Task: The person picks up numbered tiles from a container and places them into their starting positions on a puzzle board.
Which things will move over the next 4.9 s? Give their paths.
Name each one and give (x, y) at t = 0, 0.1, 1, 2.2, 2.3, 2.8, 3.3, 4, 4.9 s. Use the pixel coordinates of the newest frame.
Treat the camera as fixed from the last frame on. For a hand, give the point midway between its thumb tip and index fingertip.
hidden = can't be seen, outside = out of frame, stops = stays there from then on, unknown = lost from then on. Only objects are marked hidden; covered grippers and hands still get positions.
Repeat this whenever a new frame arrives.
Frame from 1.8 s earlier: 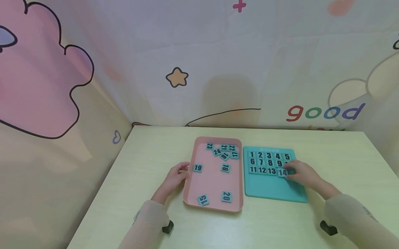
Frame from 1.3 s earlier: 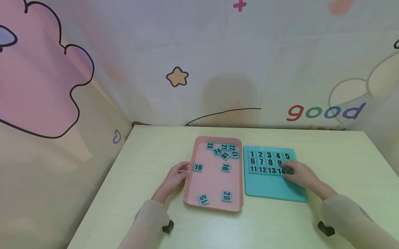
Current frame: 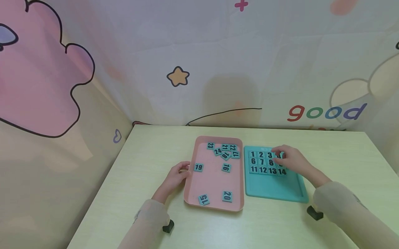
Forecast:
right hand: (269, 153) (268, 153) (253, 159) (236, 172) (235, 174) (227, 180) (219, 188) (206, 194) (202, 193)

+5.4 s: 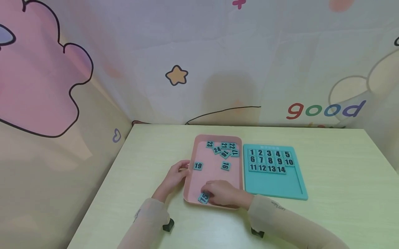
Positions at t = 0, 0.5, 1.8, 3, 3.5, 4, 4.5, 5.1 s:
teal number 15 tile: (204, 198) (215, 183) (294, 170) stops
right hand: (205, 192) (217, 180) (291, 167) (284, 165) (254, 159) (231, 162) (225, 161) (218, 162)

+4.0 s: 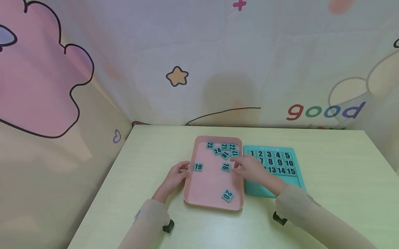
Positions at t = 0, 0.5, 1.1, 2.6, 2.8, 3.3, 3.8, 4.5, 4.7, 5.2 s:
teal number 16 tile: (226, 167) (226, 167) (220, 167) (246, 159) (252, 162) (254, 175) stops
right hand: (231, 162) (225, 162) (219, 163) (245, 156) (251, 160) (253, 171) (253, 173) (247, 163) (242, 155) (235, 151)

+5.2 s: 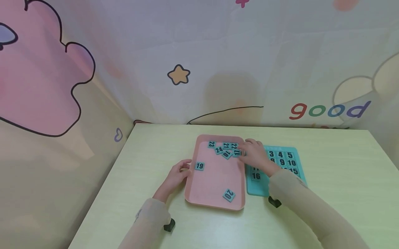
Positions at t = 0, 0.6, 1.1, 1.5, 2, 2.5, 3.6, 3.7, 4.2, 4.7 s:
teal number 17 tile: (237, 154) (237, 153) (235, 159) (234, 160) (232, 158) (238, 152) (268, 177) stops
right hand: (237, 150) (235, 151) (234, 156) (235, 157) (234, 155) (238, 149) (267, 173) stops

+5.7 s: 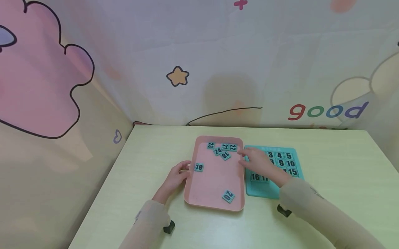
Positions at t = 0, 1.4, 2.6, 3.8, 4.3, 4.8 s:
teal number 18 tile: (225, 156) (225, 157) (226, 161) (266, 173) (276, 181) (275, 179)
right hand: (237, 155) (225, 155) (225, 159) (263, 170) (274, 177) (271, 176)

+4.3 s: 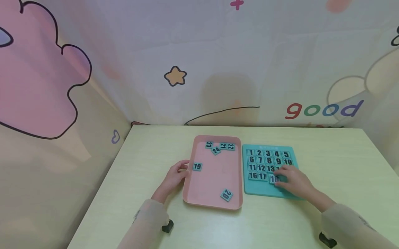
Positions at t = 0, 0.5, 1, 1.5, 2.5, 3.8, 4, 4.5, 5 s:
teal number 19 tile: (197, 167) (197, 167) (197, 167) (197, 167) (197, 167) (206, 158) (211, 154) (229, 155) (252, 167)
right hand: (271, 175) (269, 175) (260, 170) (239, 154) (205, 153) (208, 156) (212, 152) (229, 152) (251, 164)

